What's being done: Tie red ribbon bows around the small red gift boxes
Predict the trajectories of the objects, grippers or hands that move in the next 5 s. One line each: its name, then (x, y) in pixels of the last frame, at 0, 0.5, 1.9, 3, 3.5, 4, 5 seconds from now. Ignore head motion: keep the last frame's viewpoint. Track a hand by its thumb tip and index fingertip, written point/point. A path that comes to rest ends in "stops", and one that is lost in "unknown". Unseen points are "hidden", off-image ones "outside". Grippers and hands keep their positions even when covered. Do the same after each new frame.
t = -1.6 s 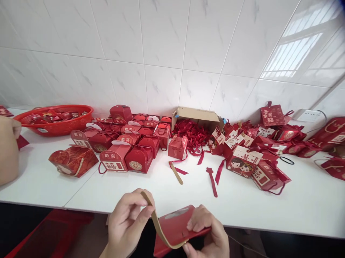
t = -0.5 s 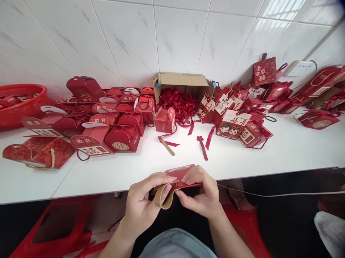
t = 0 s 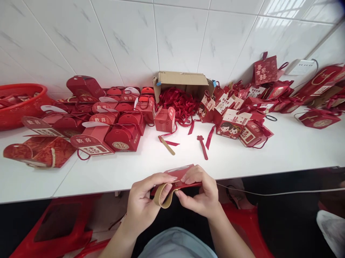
red gift box with tan strap handle: (177, 179) (178, 179) (178, 179) (174, 179) (175, 179) (179, 179) (199, 173)
left hand: (170, 186)/(175, 183) (168, 185)/(172, 183) (170, 199)/(175, 193) (169, 193)/(172, 192) (168, 187)/(167, 180) (172, 183)/(169, 175) (172, 175)/(165, 157)
right hand: (178, 191)/(186, 186) (177, 192)/(186, 187) (179, 195)/(188, 190) (177, 192)/(177, 190) (178, 187)/(177, 186) (178, 182)/(177, 181) (207, 180)/(210, 166)

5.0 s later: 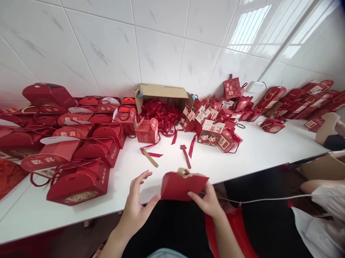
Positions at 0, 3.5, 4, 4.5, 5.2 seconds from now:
red gift box with tan strap handle: (182, 186) (237, 136) stops
dark red strap: (186, 156) (186, 156) (186, 156) (186, 156) (157, 156)
left hand: (155, 191)/(148, 173) (154, 194)/(155, 182) (154, 194)/(156, 184) stops
right hand: (191, 192)/(194, 177) (195, 125)/(193, 124) (183, 133)/(181, 133) (181, 161)/(182, 156) (163, 160)/(162, 160)

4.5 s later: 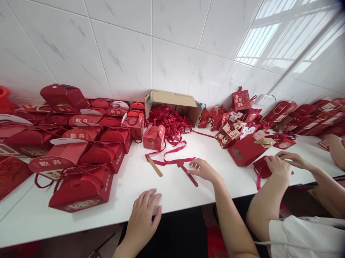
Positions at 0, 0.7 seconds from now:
dark red strap: (188, 174) (166, 165)
right hand: (188, 171)/(188, 166) (169, 169)/(168, 169)

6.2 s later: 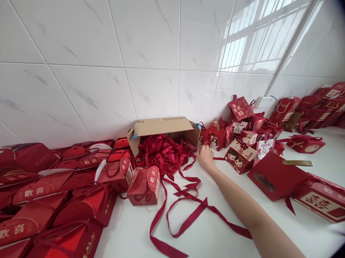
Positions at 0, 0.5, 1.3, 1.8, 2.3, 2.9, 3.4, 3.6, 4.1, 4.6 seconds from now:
red gift box with cord handles: (65, 244) (65, 244) (65, 244) (65, 244) (65, 244) (65, 244) (65, 244) (65, 244) (65, 244) outside
long red ribbon: (226, 222) (226, 222) (210, 215) outside outside outside outside outside outside outside
right hand: (199, 151)/(201, 150) (197, 195)/(188, 194) outside unknown

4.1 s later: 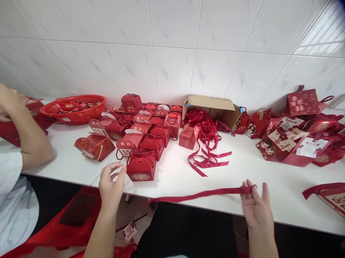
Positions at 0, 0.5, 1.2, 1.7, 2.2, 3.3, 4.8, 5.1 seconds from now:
red gift box with cord handles: (142, 166) (165, 177) (181, 183) (186, 182) (186, 183) (189, 185) (185, 185) (184, 186)
long red ribbon: (199, 194) (219, 216) (216, 202) (233, 204) (206, 199) (201, 184) (202, 196) (202, 202)
left hand: (125, 167)/(121, 165) (153, 173)/(154, 165) (168, 180)/(163, 174) (169, 172)/(172, 160) (175, 185)/(177, 168) (188, 178)/(191, 178) (170, 177)/(169, 175) (170, 178)/(169, 174)
right hand: (250, 186)/(261, 181) (240, 181)/(237, 181) (217, 168)/(225, 168) (230, 180)/(236, 165) (200, 194)/(202, 190) (207, 182)/(210, 182) (191, 173)/(190, 180) (185, 176)/(184, 183)

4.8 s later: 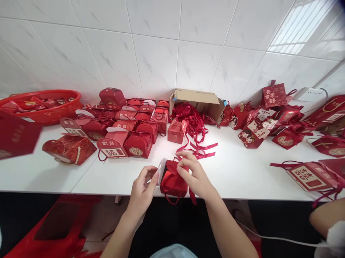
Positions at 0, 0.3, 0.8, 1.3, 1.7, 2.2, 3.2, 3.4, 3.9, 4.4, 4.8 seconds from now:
long red ribbon: (191, 188) (191, 193) (164, 172) (159, 173) (175, 172) stops
left hand: (158, 173)/(158, 172) (158, 174)/(157, 171) (161, 169)/(161, 169) (145, 176)/(143, 180) (153, 168)/(155, 167) (160, 171)/(158, 173) (144, 166)/(146, 169) (143, 167)/(145, 169) (155, 184)/(159, 186) unknown
right hand: (179, 167)/(179, 174) (173, 170)/(173, 178) (170, 170)/(170, 177) (187, 168)/(185, 168) (191, 177)/(190, 177) (193, 175)/(196, 176) (196, 180)/(197, 168) (198, 174)/(201, 168) (205, 179)/(204, 181) (198, 190)/(191, 189) (193, 185)/(188, 180)

